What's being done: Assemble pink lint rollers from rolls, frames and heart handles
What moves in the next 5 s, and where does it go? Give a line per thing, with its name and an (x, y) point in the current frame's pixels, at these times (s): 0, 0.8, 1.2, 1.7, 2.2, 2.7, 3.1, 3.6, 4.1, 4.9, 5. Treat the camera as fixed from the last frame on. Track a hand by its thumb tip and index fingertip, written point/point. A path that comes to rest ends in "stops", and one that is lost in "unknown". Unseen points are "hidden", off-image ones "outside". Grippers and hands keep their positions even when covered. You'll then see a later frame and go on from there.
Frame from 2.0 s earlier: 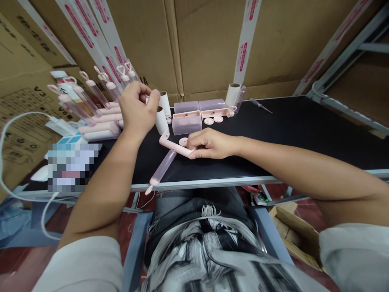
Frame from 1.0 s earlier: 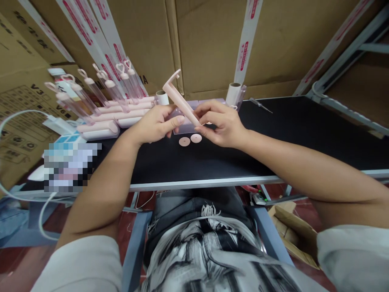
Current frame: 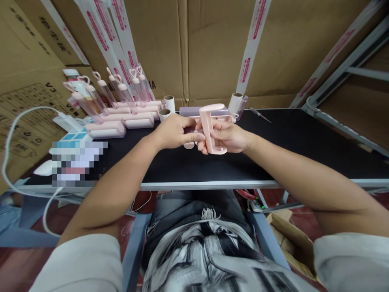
pink roller frame: (209, 130) (220, 115) (206, 129) (200, 132) (195, 134) (194, 135) (194, 135) (194, 135) (193, 134) (199, 135) (199, 135)
translucent purple handle tube: (196, 124) (190, 118) (191, 126) (186, 130) (183, 130) (182, 132) (182, 133) (181, 133) (182, 134) (206, 117) (210, 119)
left hand: (206, 138)/(191, 136) (197, 116)/(178, 125) (200, 140)/(195, 126) (188, 144)/(184, 137) (183, 143)/(177, 137) (181, 144)/(179, 131) (182, 144)/(181, 130) (183, 145)/(179, 131) (187, 145)/(179, 133) (197, 125)/(193, 121) (201, 128)/(197, 123)
right hand: (210, 132)/(198, 131) (214, 114)/(214, 117) (202, 131)/(204, 131) (204, 135)/(206, 129) (206, 135)/(208, 130) (207, 140)/(208, 133) (206, 140)/(208, 133) (203, 145)/(208, 134) (201, 147)/(205, 135) (218, 110)/(219, 124) (220, 116)/(215, 127)

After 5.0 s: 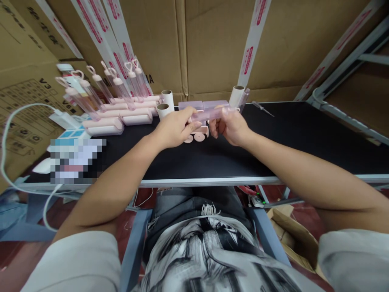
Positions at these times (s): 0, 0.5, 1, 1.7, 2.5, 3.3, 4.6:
translucent purple handle tube: (209, 114) (229, 126) (225, 119) (223, 129) (232, 122) (183, 121) (171, 124)
pink heart handle cap: hidden hidden hidden hidden (185, 132) (160, 134) (162, 134)
left hand: (200, 124)/(196, 119) (215, 135)/(200, 138) (210, 128)/(206, 124) (218, 144)/(206, 141) (196, 133)/(189, 130) (162, 141)/(159, 135) (160, 133)/(155, 128)
right hand: (219, 110)/(215, 123) (207, 127)/(219, 141) (209, 115)/(218, 132) (203, 131)/(215, 142) (217, 124)/(220, 133) (174, 132)/(180, 128) (174, 133)/(178, 125)

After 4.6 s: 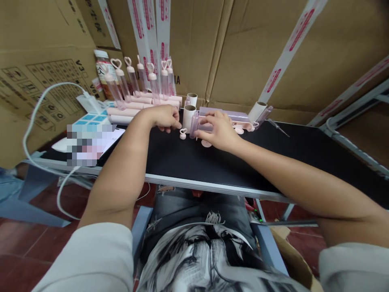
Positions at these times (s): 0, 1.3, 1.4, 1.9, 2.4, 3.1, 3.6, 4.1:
left hand: (181, 131)/(177, 125) (212, 106)/(214, 73) (214, 108)/(216, 80) (232, 160)/(263, 95) (235, 153)/(252, 112) (170, 53)/(173, 64) (170, 65)/(177, 82) (202, 105)/(196, 106)
right hand: (195, 133)/(199, 127) (220, 138)/(215, 137) (224, 134)/(220, 133) (236, 156)/(263, 89) (235, 147)/(222, 107) (314, 81)/(311, 73) (278, 103)/(274, 108) (268, 99)/(263, 103)

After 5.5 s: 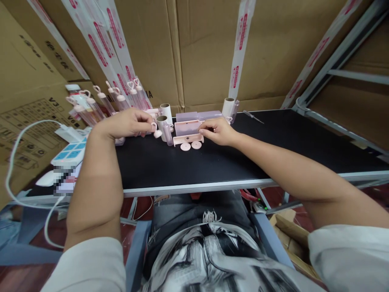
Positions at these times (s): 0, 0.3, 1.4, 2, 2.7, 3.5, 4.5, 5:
translucent purple handle tube: (168, 135) (168, 135) (206, 117) (203, 126) (202, 134) hidden (217, 135) (219, 137)
pink heart handle cap: (156, 131) (173, 127) (189, 120) (192, 123) (193, 132) (196, 134) (207, 115) (208, 117)
left hand: (157, 131)/(150, 133) (174, 126)/(167, 130) (192, 117)/(184, 124) (198, 122)/(186, 126) (194, 133)/(185, 137) (198, 137)/(190, 140) (199, 134)/(196, 131) (197, 132)/(194, 135)
right hand: (201, 132)/(200, 135) (200, 132)/(201, 136) (204, 119)/(206, 116) (195, 136)/(196, 131) (194, 143)/(196, 140) (196, 138)/(200, 141) (205, 109)/(203, 122) (203, 116)/(205, 124)

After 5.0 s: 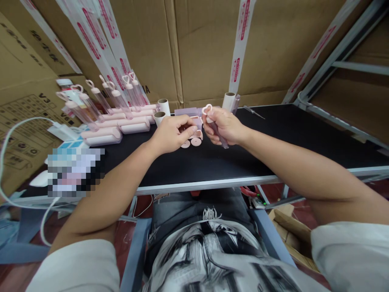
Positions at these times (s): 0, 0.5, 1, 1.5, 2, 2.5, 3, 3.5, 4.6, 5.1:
translucent purple handle tube: (219, 134) (224, 123) (221, 122) (226, 122) (221, 150) (207, 124) hidden hidden hidden (206, 125)
pink heart handle cap: (208, 113) (220, 99) (221, 98) (227, 96) (200, 137) (179, 116) (198, 129) (199, 130) (199, 133) (194, 123)
left hand: (196, 129)/(193, 131) (195, 128)/(192, 130) (195, 129)/(191, 132) (195, 129)/(191, 133) (204, 142)/(205, 134) (187, 112)/(182, 119) (205, 132)/(196, 132) (208, 135)/(196, 135) (209, 133)/(196, 136) (200, 120)/(189, 126)
right hand: (202, 111)/(205, 120) (218, 89)/(215, 109) (219, 88)/(214, 109) (219, 93)/(221, 108) (203, 150)/(207, 146) (201, 134)/(200, 129) (199, 141)/(193, 127) (196, 141)/(195, 133) (197, 143)/(200, 135) (199, 138)/(198, 121)

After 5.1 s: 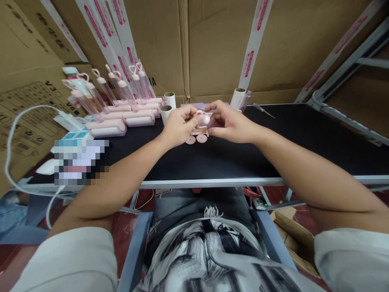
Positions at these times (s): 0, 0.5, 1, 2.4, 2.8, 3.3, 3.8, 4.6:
translucent purple handle tube: (215, 121) (227, 99) (236, 119) (239, 137) hidden hidden hidden hidden
pink heart handle cap: (203, 118) (207, 110) (241, 137) (257, 147) hidden hidden hidden hidden
white lint roll: (167, 114) (167, 114) (167, 114) (167, 114) (167, 114) (167, 114) (172, 119) (177, 91)
pink round end cap: (202, 138) (202, 138) (202, 138) (202, 138) (202, 138) (203, 138) (206, 141) (202, 129)
left hand: (209, 115)/(197, 121) (202, 116)/(185, 124) (172, 87)/(167, 102) (165, 84)/(163, 99) (161, 81)/(159, 97) (166, 98)/(163, 99) (174, 119)/(167, 104) (182, 98)/(162, 90)
right hand: (206, 134)/(205, 116) (236, 82)/(232, 88) (224, 105)/(230, 109) (221, 116)/(221, 117) (204, 140)/(198, 143) (205, 145)/(198, 142) (205, 144)/(199, 142) (201, 134)/(202, 131)

